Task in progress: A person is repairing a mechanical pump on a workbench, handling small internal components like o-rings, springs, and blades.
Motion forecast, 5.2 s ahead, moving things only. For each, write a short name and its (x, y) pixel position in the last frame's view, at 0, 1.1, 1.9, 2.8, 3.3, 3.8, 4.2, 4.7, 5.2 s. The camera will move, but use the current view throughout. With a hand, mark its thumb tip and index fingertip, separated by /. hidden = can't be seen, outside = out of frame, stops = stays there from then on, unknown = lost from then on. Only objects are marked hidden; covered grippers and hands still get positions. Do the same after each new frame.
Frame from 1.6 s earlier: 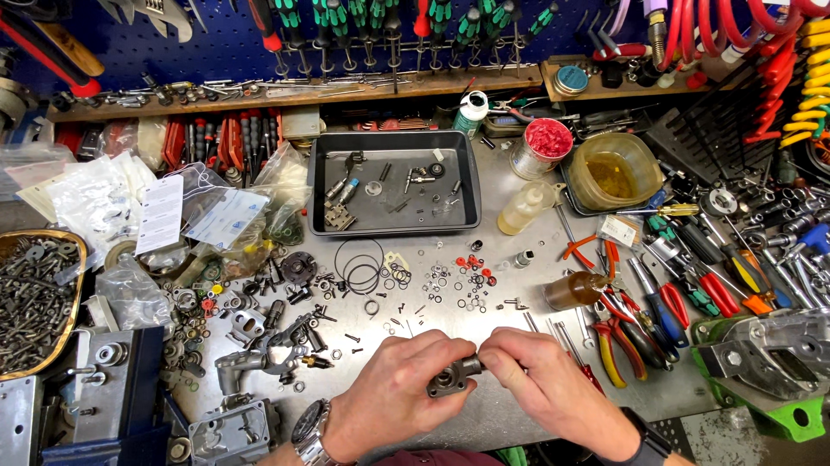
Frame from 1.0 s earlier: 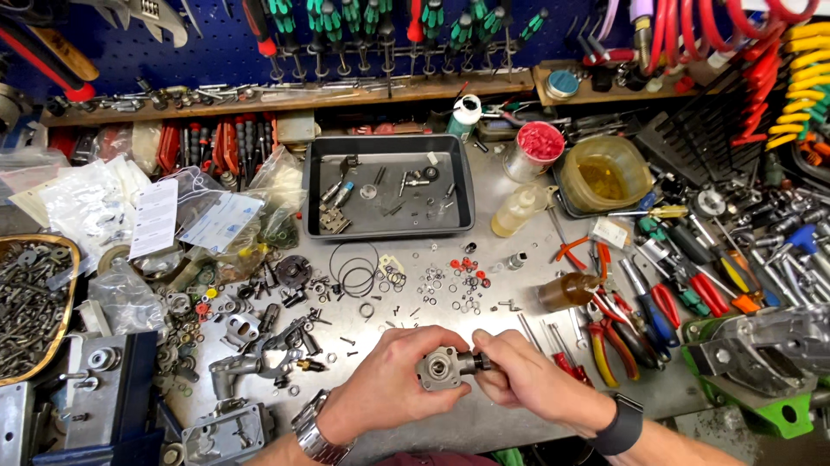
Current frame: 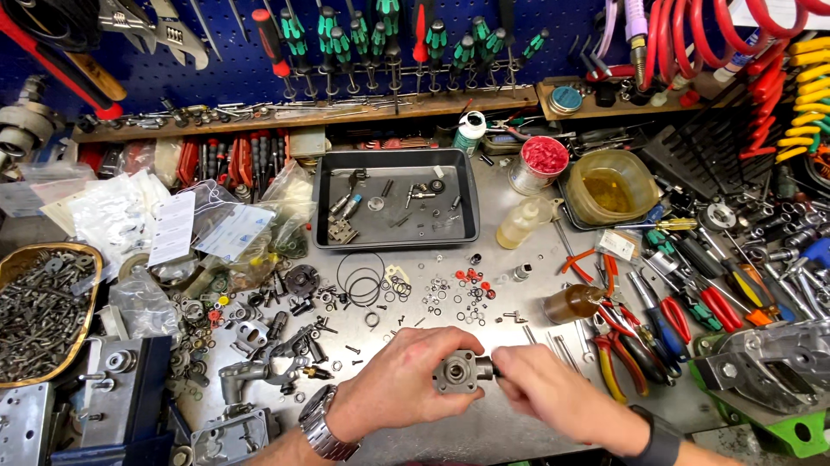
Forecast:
small square-flanged metal pump housing: (460, 371) (491, 375) (501, 378) (509, 367) (505, 373) (504, 367) (503, 367) (505, 359) (504, 353)
left hand: (477, 397)/(480, 353) (515, 395)/(510, 353) (515, 389)/(515, 360) (518, 387)/(514, 357) (527, 394)/(520, 355) (529, 385)/(520, 341) (537, 391)/(526, 347) (532, 380)/(525, 341) (539, 380)/(522, 333)
right hand: (488, 374)/(512, 379) (524, 361)/(536, 374) (527, 358)/(558, 398) (527, 364)/(536, 363) (527, 375)/(548, 372) (530, 344)/(550, 375) (538, 360)/(557, 375) (551, 369)/(545, 371) (549, 357)/(537, 342)

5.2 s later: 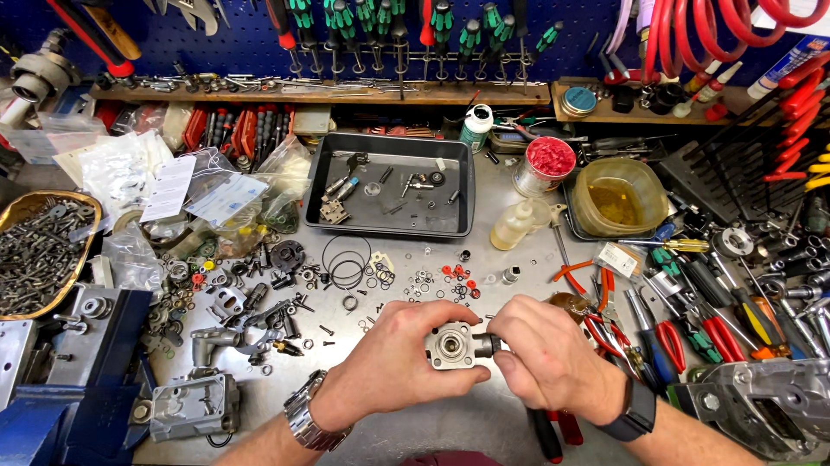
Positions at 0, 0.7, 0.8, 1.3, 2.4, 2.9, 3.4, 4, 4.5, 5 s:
small square-flanged metal pump housing: (456, 346) (456, 348) (456, 352) (455, 355) (427, 365) (416, 358) stops
left hand: (485, 376)/(476, 326) (485, 373)/(470, 338) (483, 373)/(470, 332) (478, 364)/(466, 328) (428, 381)/(418, 363) outside outside (355, 318)/(356, 309) (370, 290)/(375, 281) (376, 281)/(376, 283)
right hand: (498, 353)/(493, 339) (496, 355)/(495, 350) (498, 354)/(497, 354) (498, 357)/(495, 354) outside outside outside (430, 392)/(431, 387) (392, 281)/(391, 275) (391, 280)/(394, 276)

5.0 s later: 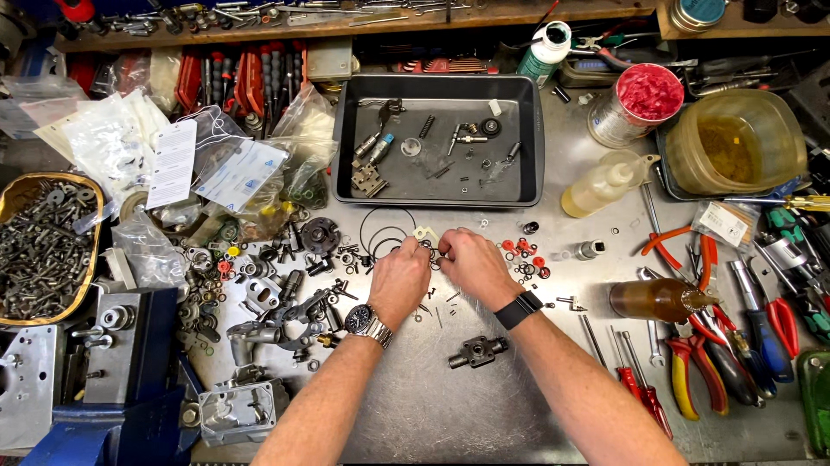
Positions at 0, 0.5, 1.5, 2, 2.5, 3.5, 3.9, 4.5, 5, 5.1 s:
small square-flanged metal pump housing: (479, 352) (479, 352) (479, 352) (479, 352) (479, 352) (480, 363) (482, 356) (484, 360) (470, 351) (458, 347)
thin black o-ring: hidden hidden hidden hidden (449, 257) (479, 330) (494, 364) (486, 365) (472, 300) (470, 289)
left hand: (425, 264)/(424, 266) (420, 268)/(419, 266) (426, 283)/(428, 274) (432, 267)/(433, 260) (431, 268)/(431, 255) (489, 379)/(473, 356) (484, 376)/(477, 355) (472, 372)/(494, 337) (462, 363)/(476, 325) (450, 359)/(463, 322)
right hand: (442, 263)/(445, 256) (450, 258)/(446, 253) (456, 236)/(451, 232) (460, 235)/(459, 227) (454, 264)/(448, 254) (491, 359)/(495, 355) (501, 369)/(503, 362) (497, 369)/(495, 364) (493, 330)/(490, 325) (490, 284)/(489, 282)

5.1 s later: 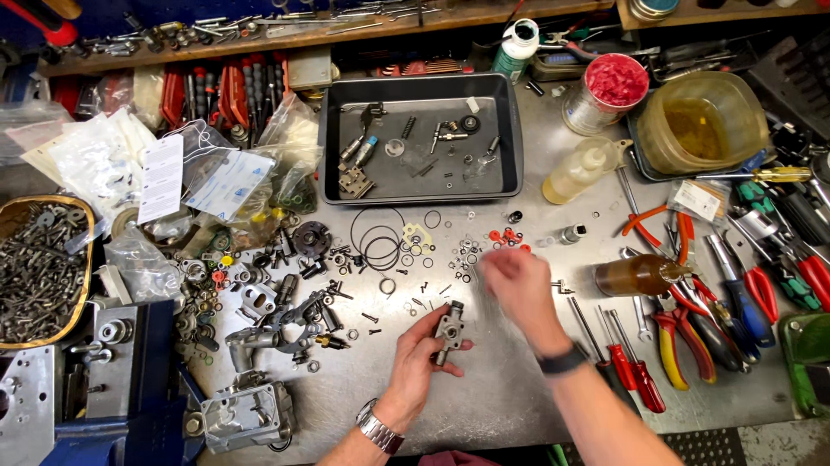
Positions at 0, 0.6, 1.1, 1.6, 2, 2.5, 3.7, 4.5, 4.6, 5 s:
small square-flanged metal pump housing: (450, 331) (385, 350) (381, 353) (381, 348) (382, 339) (393, 321) (389, 348) stops
thin black o-ring: (458, 275) (441, 217) stops
left hand: (444, 343)/(454, 308) (377, 366)/(381, 330) (373, 367)/(377, 331) (371, 363)/(376, 327) (372, 352)/(380, 317) (382, 334)/(390, 300) (384, 364)/(386, 327) (378, 363)/(380, 326) stops
right hand: (477, 269)/(477, 267) (419, 248)/(414, 239) (429, 253)/(423, 243) (404, 247)/(403, 238) (412, 249)/(412, 248) (413, 248)/(409, 241) (449, 226)/(447, 221) (435, 251)/(430, 232) (434, 252)/(430, 233) (435, 247)/(436, 229)

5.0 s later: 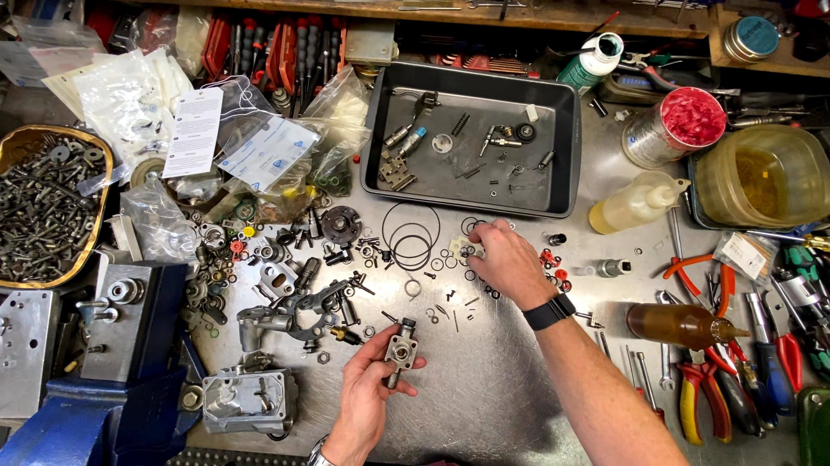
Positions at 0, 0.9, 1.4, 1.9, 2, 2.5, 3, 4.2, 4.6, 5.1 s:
cream-colored flat gasket: (464, 247) (472, 255) (417, 225) stops
right hand: (469, 258)/(473, 239) (472, 262)/(478, 258) (475, 228)/(470, 226) (489, 234)/(483, 224) (485, 231)/(483, 219) (486, 236)/(475, 223) (488, 239)/(473, 231) (475, 240)/(469, 238) (486, 332)/(474, 325) (497, 357)/(492, 358)

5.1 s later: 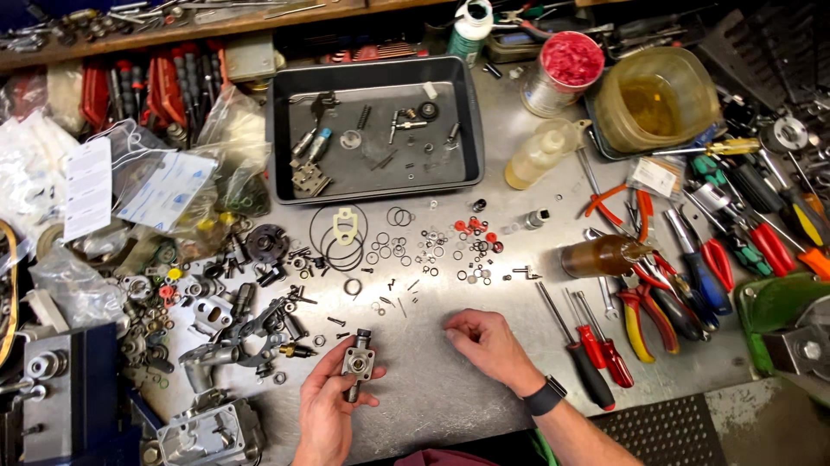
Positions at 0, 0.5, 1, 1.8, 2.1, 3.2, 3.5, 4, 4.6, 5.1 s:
small square-flanged metal pump housing: (358, 362) (381, 360) (373, 361) (404, 359) (412, 355) (379, 356) (375, 347) (383, 318) (376, 318) (376, 314)
thin black o-ring: (402, 217) (402, 217) (402, 217) (402, 217) (402, 217) (402, 217) (399, 220) (398, 228) (397, 237) (394, 250)
left hand: (352, 380)/(356, 341) (374, 374)/(379, 337) (365, 376)/(375, 337) (401, 373)/(402, 338) (408, 370)/(410, 335) (376, 373)/(372, 333) (373, 364)/(369, 325) (378, 338)/(376, 298) (372, 340)/(367, 299) (372, 336)/(365, 295)
right hand: (450, 333)/(446, 334) (500, 256)/(495, 237) (492, 252)/(488, 241) (514, 268)/(512, 254) (507, 260)/(503, 249) (413, 220)/(410, 218) (409, 226)/(401, 211) (415, 226)/(411, 223) (406, 238)/(400, 228) (400, 245)/(398, 246)

